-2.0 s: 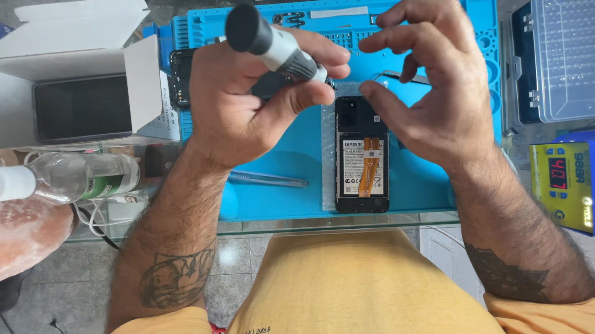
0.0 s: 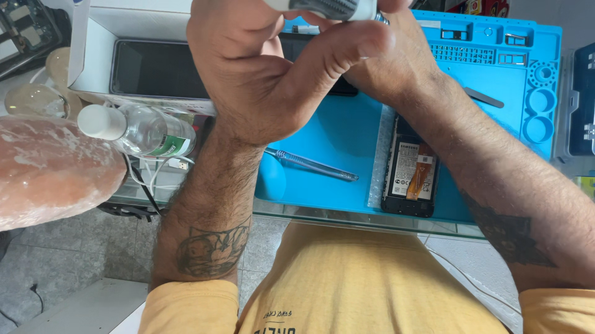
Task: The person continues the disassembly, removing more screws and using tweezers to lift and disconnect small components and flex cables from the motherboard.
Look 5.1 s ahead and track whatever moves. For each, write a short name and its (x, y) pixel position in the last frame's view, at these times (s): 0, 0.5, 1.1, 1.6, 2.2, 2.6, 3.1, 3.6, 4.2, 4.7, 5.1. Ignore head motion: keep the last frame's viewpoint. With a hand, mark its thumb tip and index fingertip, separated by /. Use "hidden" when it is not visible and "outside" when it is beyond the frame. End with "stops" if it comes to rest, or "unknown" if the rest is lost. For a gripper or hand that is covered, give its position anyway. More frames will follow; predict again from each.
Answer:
black and white precision screwdriver: (321, 7) (471, 57) (483, 117) (509, 123) (518, 120) (517, 119) (513, 121) (525, 118) (519, 122) (528, 116) (520, 129)
left hand: (377, 38)/(348, 20) (457, 114)/(465, 67) (465, 136)/(471, 118) (470, 145)/(488, 120) (485, 142)/(497, 126) (484, 142)/(493, 125) (483, 142)/(491, 126) (443, 140)/(468, 122) (416, 150)/(448, 121) (418, 149)/(455, 114) (495, 140)/(494, 130)
right hand: (323, 33)/(319, 9) (498, 96)/(524, 42) (462, 130)/(511, 99) (483, 135)/(540, 100) (497, 138)/(549, 103) (497, 136)/(539, 103) (492, 137)/(540, 104) (484, 141)/(551, 94) (493, 143)/(534, 107) (519, 133)/(535, 97) (522, 155)/(524, 108)

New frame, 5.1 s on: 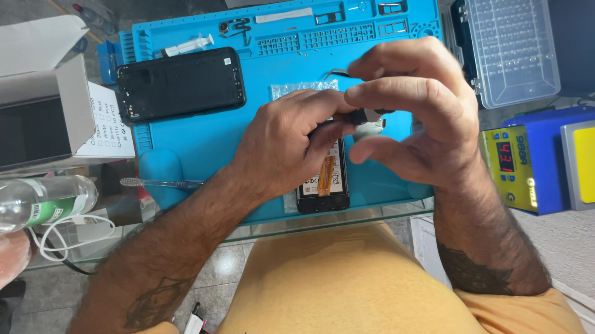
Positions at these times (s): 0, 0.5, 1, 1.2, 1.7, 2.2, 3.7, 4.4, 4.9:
black and white precision screwdriver: (366, 115) (367, 104) (373, 96) (372, 99) (370, 97) (365, 101) (268, 50) hidden hidden
left hand: (354, 129)/(359, 116) (364, 123)/(361, 104) (366, 127)/(364, 97) (364, 125)/(361, 102) (363, 127)/(359, 110) (368, 129)/(358, 112) (312, 89)/(320, 71) unknown
right hand: (359, 146)/(354, 96) (374, 123)/(364, 86) (361, 117)/(367, 69) (375, 122)/(361, 68) (364, 120)/(361, 71) (379, 114)/(362, 77) (329, 100)/(336, 97) (232, 56)/(239, 62) (222, 56)/(238, 59)

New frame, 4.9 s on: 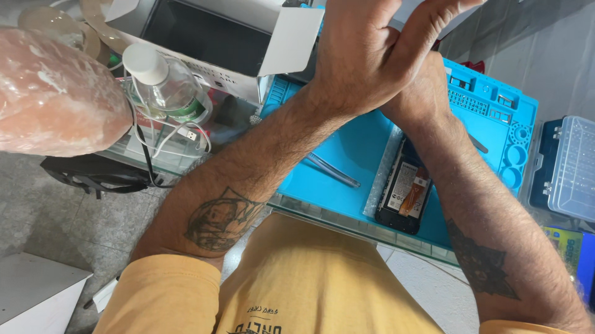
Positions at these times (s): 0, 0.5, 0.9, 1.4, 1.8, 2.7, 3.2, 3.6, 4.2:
black and white precision screwdriver: hidden (488, 41) (549, 156) (521, 151) (514, 149) (511, 148) (536, 148) (526, 148) (521, 146)
right hand: (377, 66)/(389, 76) (462, 85)/(479, 78) (513, 178)/outside (502, 166)/(554, 144) (501, 168)/(543, 141) (486, 157)/(545, 140) (510, 157)/(575, 138) (514, 159)/(580, 139) (508, 159)/(577, 143)

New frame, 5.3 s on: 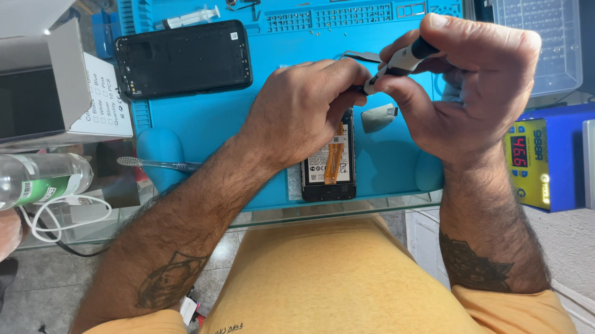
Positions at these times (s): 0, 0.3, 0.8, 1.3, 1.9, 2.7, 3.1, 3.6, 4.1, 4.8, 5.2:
left hand: (366, 99)/(363, 94) (364, 98)/(363, 95) (362, 98)/(362, 97) (368, 99)/(361, 94) (334, 113)/(356, 86) (346, 114)/(368, 90) (383, 98)/(381, 74) (393, 99)/(377, 87) (387, 102)/(379, 81) (381, 100)/(378, 83) (380, 100)/(378, 81)
right hand: (384, 92)/(441, 30) (374, 89)/(424, 36) (372, 87)/(430, 33) (381, 89)/(428, 33) (397, 83)/(437, 27) (406, 74)/(415, 30) (392, 97)/(409, 38) (383, 94)/(437, 15) (386, 87)/(401, 20) (417, 67)/(399, 30) (416, 67)/(404, 20)

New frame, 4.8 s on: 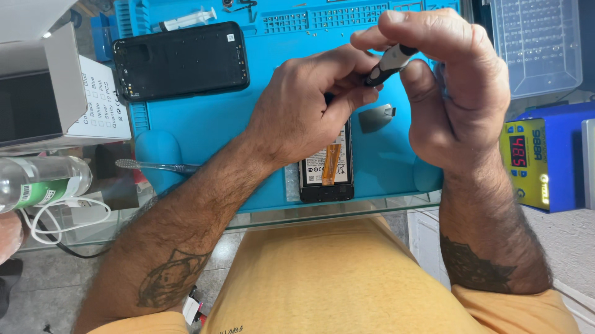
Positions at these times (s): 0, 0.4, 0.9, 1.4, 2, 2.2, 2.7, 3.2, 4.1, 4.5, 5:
black and white precision screwdriver: (390, 61) (394, 58) (389, 66) (392, 60) (425, 57) (414, 56) (402, 58) (400, 58) (404, 59) (399, 59) (398, 60)
left hand: (378, 100)/(374, 84) (376, 100)/(374, 82) (378, 103)/(376, 74) (376, 98)/(377, 75) (379, 107)/(382, 76) (377, 102)/(376, 79) (370, 95)/(369, 77) (365, 94)/(366, 81) (373, 96)/(374, 82) (370, 104)/(374, 79) (367, 103)/(375, 73)
right hand: (412, 68)/(393, 31) (411, 68)/(398, 21) (403, 85)/(397, 29) (383, 89)/outside (397, 78)/(439, 32) (387, 81)/(424, 36) (378, 82)/(409, 41) (374, 80)/(406, 43) (370, 66)/(407, 45) (373, 76)/(409, 43) (411, 68)/(396, 23)

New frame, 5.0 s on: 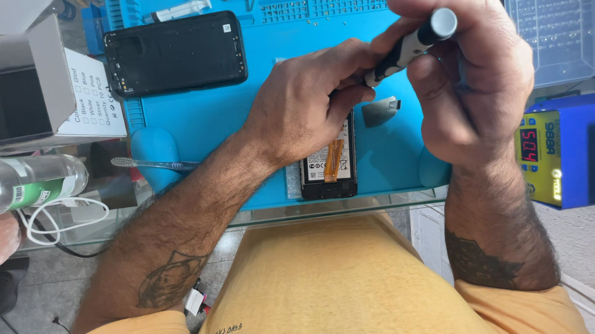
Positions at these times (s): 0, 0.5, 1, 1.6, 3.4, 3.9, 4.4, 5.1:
black and white precision screwdriver: (405, 51) (408, 50) (413, 49) (418, 55) hidden hidden (299, 21) (339, 201)
left hand: (371, 97)/(381, 65) (374, 97)/(380, 67) (377, 95)/(380, 64) (384, 99)/(383, 67) unknown
right hand: (421, 60)/(404, 10) (435, 53)/(420, 14) (436, 56)/outside (404, 79)/(428, 10) outside/(210, 3) unknown

